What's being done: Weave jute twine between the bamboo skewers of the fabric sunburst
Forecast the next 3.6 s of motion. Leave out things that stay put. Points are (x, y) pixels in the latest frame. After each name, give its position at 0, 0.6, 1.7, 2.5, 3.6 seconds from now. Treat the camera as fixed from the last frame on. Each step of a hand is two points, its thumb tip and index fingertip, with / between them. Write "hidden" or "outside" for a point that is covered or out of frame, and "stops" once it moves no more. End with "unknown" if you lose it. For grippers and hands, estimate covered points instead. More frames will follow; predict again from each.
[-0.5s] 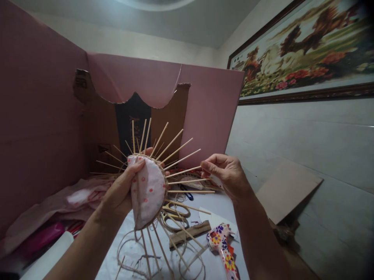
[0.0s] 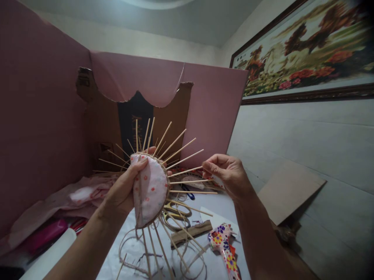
fabric sunburst with bamboo skewers: (150, 189) (151, 189) (148, 190) (145, 194) (135, 191)
jute twine: (169, 208) (170, 208) (169, 207) (166, 208) (158, 203)
left hand: (151, 162)/(153, 148) (150, 161)/(152, 148) (146, 161)/(150, 147) (141, 162)/(147, 146) (128, 160)/(134, 144)
right hand: (202, 163)/(205, 169) (202, 161)/(204, 168) (206, 159)/(205, 168) (230, 155)/(207, 172) (162, 220)/(166, 220)

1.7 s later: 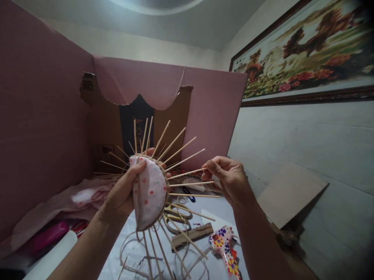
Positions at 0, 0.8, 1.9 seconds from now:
fabric sunburst with bamboo skewers: (150, 191) (146, 195) (136, 193)
jute twine: (169, 208) (167, 209) (159, 205)
left hand: (147, 163)/(151, 149) (142, 164)/(148, 148) (130, 161)/(136, 146)
right hand: (207, 161)/(206, 169) (229, 157)/(207, 174) (163, 221)/(167, 221)

